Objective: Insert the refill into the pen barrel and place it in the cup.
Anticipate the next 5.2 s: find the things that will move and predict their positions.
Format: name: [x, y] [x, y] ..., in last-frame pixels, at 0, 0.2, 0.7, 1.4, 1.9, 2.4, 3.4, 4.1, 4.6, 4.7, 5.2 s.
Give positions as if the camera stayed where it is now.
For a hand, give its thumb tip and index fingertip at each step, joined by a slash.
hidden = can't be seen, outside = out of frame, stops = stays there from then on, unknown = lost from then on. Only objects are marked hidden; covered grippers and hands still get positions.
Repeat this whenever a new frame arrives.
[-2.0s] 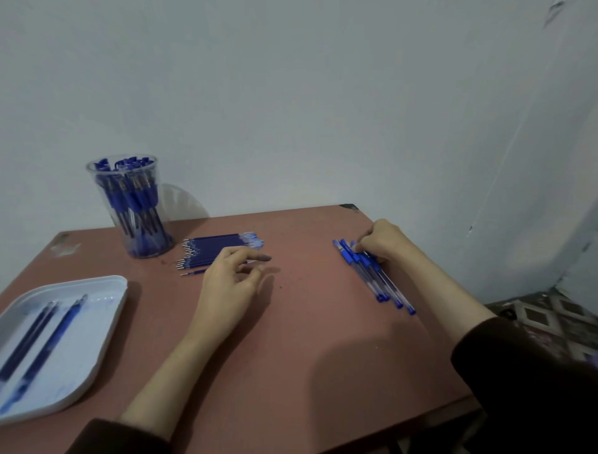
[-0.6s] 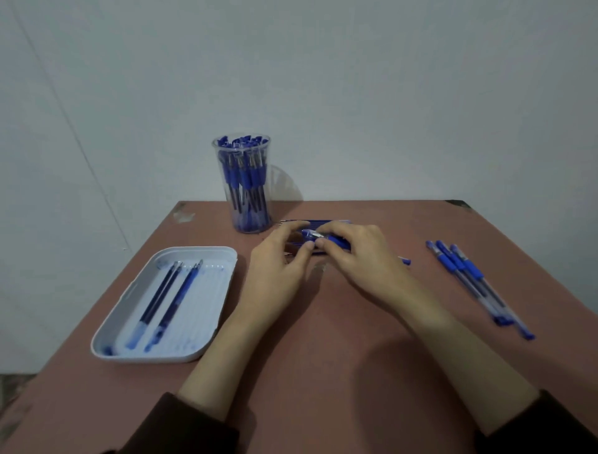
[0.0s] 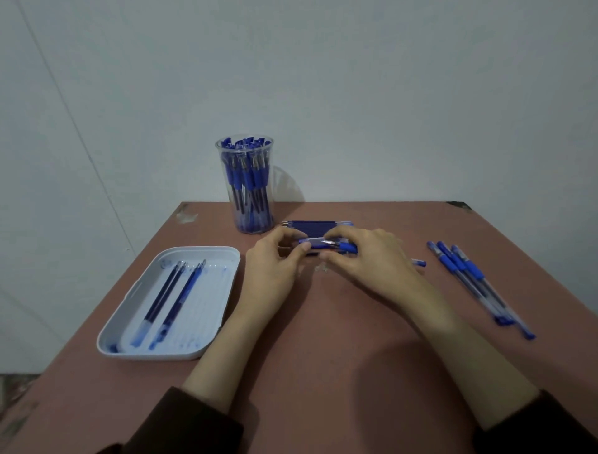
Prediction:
blue gel pen barrel: [364, 251] [383, 247] [344, 249] [341, 241] [344, 246] [374, 234] [385, 238] [401, 238] [389, 244] [371, 244] [342, 255]
clear pen cap with blue clip: [315, 244] [332, 270] [346, 294] stops
small metal pen tip: [329, 243] [342, 231] [313, 221] [308, 216] [305, 233] [310, 253] [314, 276] stops
dark blue ink refill: hidden hidden hidden hidden hidden [334, 226] [317, 229] [321, 242] [322, 249] [322, 251] hidden
left hand: [308, 241]/[310, 237] [331, 262]/[326, 264] [313, 230]/[323, 224] [305, 219]/[298, 204] [303, 228]/[297, 215] [314, 245]/[309, 240] [281, 222]/[285, 221] [291, 237]/[296, 232] [291, 238]/[296, 227] [294, 235]/[297, 223] [194, 276]/[192, 282]
right hand: [322, 247]/[322, 238] [356, 243]/[353, 230] [325, 229]/[326, 254] [316, 226]/[312, 228] [309, 241]/[311, 238] [340, 230]/[341, 226] [356, 239]/[354, 236] [377, 239]/[366, 233] [360, 240]/[353, 236] [346, 241]/[340, 237] [318, 257]/[312, 251]

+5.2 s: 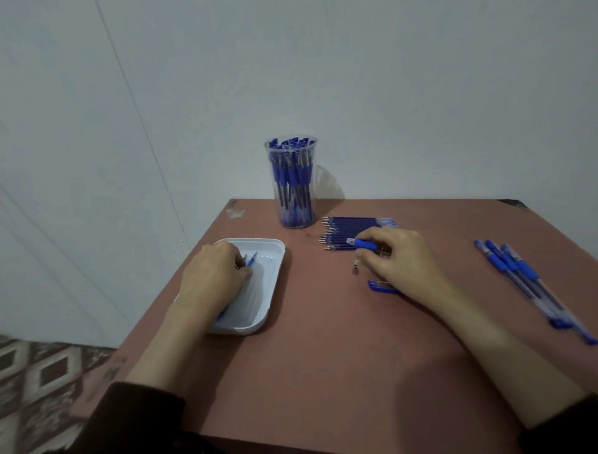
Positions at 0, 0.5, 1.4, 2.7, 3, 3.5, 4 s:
blue gel pen barrel: [383, 250] [387, 247] [394, 243] [394, 240] [392, 240] [385, 232] [389, 234]
small metal pen tip: [355, 270] [355, 270] [355, 270] [347, 223] [355, 230] [357, 209] [358, 216]
blotchy blue ink refill: [238, 284] [279, 233] [316, 217] hidden hidden hidden hidden
left hand: [244, 264]/[242, 270] [279, 201]/[283, 199] [312, 214]/[310, 206] [348, 225]/[347, 215] [357, 232]/[354, 215] [364, 215]/[365, 216] [364, 213]/[369, 211]
right hand: [359, 251]/[353, 245] [360, 248]/[355, 242] [368, 240]/[359, 235] [368, 237]/[360, 233] [369, 237]/[359, 234] [371, 221]/[356, 224] [365, 223]/[354, 230]

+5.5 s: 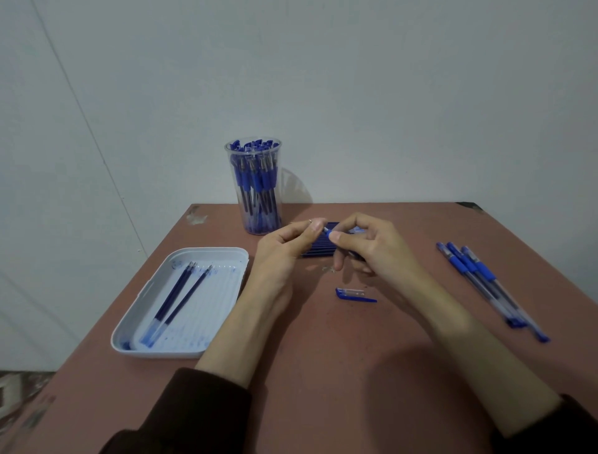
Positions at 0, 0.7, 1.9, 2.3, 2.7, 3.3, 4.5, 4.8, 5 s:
blue gel pen barrel: [353, 251] [373, 239] [364, 252] [348, 241] [294, 92] [253, 145] hidden hidden hidden
clear pen cap with blue clip: [354, 295] [327, 260] [317, 256] [310, 233] [301, 47] [248, 118] hidden hidden hidden
small metal pen tip: [322, 227] [338, 215] [321, 255] hidden hidden hidden hidden hidden hidden
left hand: [325, 224]/[331, 227] [333, 264]/[334, 255] [328, 261]/[328, 247] [317, 239]/[317, 214] [262, 179]/[215, 154] [269, 179]/[236, 155] [361, 245]/[377, 224] [361, 245]/[379, 229] [361, 245]/[381, 229]
right hand: [331, 232]/[332, 239] [352, 225]/[350, 225] [340, 255]/[335, 251] [331, 234]/[318, 229] [295, 85]/[300, 72] [254, 128]/[249, 108] [446, 259]/[470, 252] [449, 269]/[464, 253] [452, 267]/[467, 255]

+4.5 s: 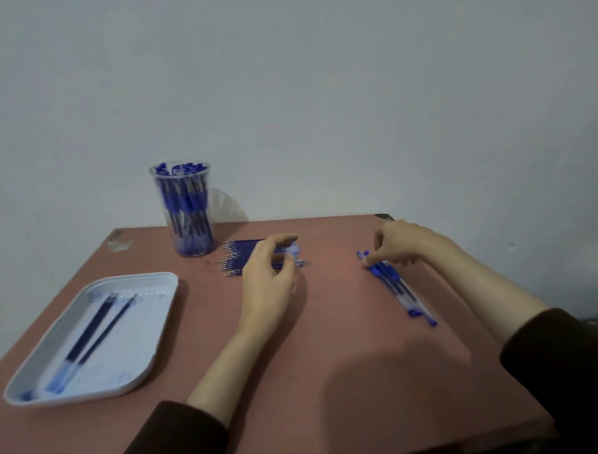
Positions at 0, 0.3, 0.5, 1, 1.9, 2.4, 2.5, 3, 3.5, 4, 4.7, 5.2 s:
blue gel pen barrel: [405, 289] [403, 289] [398, 288] [387, 254] [293, 274] [317, 264] [312, 263] [274, 282] [273, 271] [279, 265] [294, 260] [307, 257]
clear pen cap with blue clip: hidden hidden hidden [357, 228] [254, 270] [288, 309] [294, 315] stops
small metal pen tip: hidden hidden hidden hidden hidden [288, 243] [283, 241] [246, 245] [243, 248] [246, 253] [239, 253] [276, 299]
dark blue ink refill: hidden hidden hidden hidden hidden hidden hidden hidden hidden hidden [260, 255] [277, 245]
left hand: [288, 259]/[300, 240] [287, 260]/[301, 244] [287, 259]/[302, 244] [281, 259]/[295, 243] [250, 270]/[256, 259] [281, 302]/[286, 296] [286, 306]/[290, 298] [254, 252]/[264, 241] [242, 246]/[243, 232] [248, 255]/[243, 237] [246, 250]/[248, 256] [276, 296]/[283, 288]
right hand: [363, 265]/[382, 257] [366, 274]/[378, 259] [368, 272]/[380, 260] [356, 233]/[351, 230] [253, 271]/[249, 265] [294, 253]/[291, 246] [287, 251]/[287, 249] [257, 254]/[254, 278] [247, 256]/[240, 257] [258, 262]/[254, 258] [269, 259]/[267, 252] [284, 248]/[283, 239]

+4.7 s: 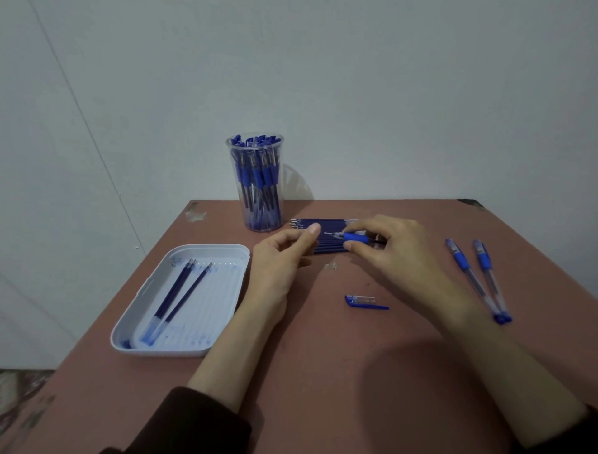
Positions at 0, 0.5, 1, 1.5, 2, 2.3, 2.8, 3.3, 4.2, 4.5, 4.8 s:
blue gel pen barrel: [380, 242] [394, 241] [372, 249] [416, 233] [416, 233] [401, 239] [373, 248] [375, 245] [375, 249] [376, 250] [372, 248]
small metal pen tip: [312, 231] [347, 284] stops
dark blue ink refill: [335, 235] [353, 226] [330, 239] [319, 226] [341, 252] [336, 258] stops
blue ink refill with clear end: [181, 302] [181, 302] [181, 302] [181, 302] [181, 302] [181, 302] [188, 292] [256, 242] [292, 224] [292, 224] [315, 227]
left hand: [320, 228]/[321, 235] [348, 280]/[355, 272] [327, 238]/[331, 233] [283, 222]/[285, 218] [314, 250]/[320, 244] [307, 249]/[312, 240] [192, 267]/[188, 277] [248, 207]/[250, 200] [281, 218]/[277, 210] [282, 218]/[279, 212] [314, 225]/[313, 217]
right hand: [344, 240]/[341, 232] [360, 229]/[359, 220] [335, 246]/[331, 241] [391, 230]/[382, 224] [391, 227]/[383, 222] [372, 235]/[366, 228] [346, 248]/[340, 241] [347, 243]/[340, 234] [345, 246]/[338, 241] [346, 248]/[339, 242] [343, 244]/[336, 237]

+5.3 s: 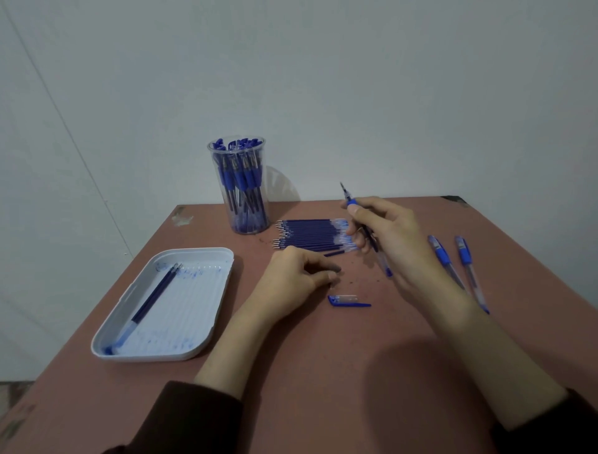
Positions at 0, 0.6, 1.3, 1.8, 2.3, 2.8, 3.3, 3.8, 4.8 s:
blue gel pen barrel: [368, 235] [360, 243] [349, 247] [349, 246] [348, 254] [350, 256] [367, 236] [365, 240] [365, 245]
clear pen cap with blue clip: [348, 301] [348, 301] [348, 301] [348, 301] [348, 301] [348, 301] [337, 290] [307, 250] [320, 244]
small metal pen tip: [334, 278] [295, 227] [309, 225] [316, 213] [315, 221] [317, 214] [333, 211] [322, 247] hidden
blue ink refill with clear end: [363, 226] [352, 241] hidden hidden hidden hidden hidden hidden hidden
left hand: [336, 272]/[343, 266] [290, 226]/[287, 216] [310, 230]/[299, 208] [313, 218]/[323, 220] [320, 218]/[328, 220] [321, 225]/[333, 217] [346, 292]/[346, 281] [318, 252]/[317, 241] [331, 247]/[336, 234]
right hand: [350, 208]/[340, 208] [330, 238]/[324, 233] [320, 235]/[312, 239] [327, 227]/[315, 231] [321, 231]/[316, 246] [331, 228]/[329, 246] [343, 219]/[338, 224] [340, 240]/[327, 239] [310, 237]/[330, 249]

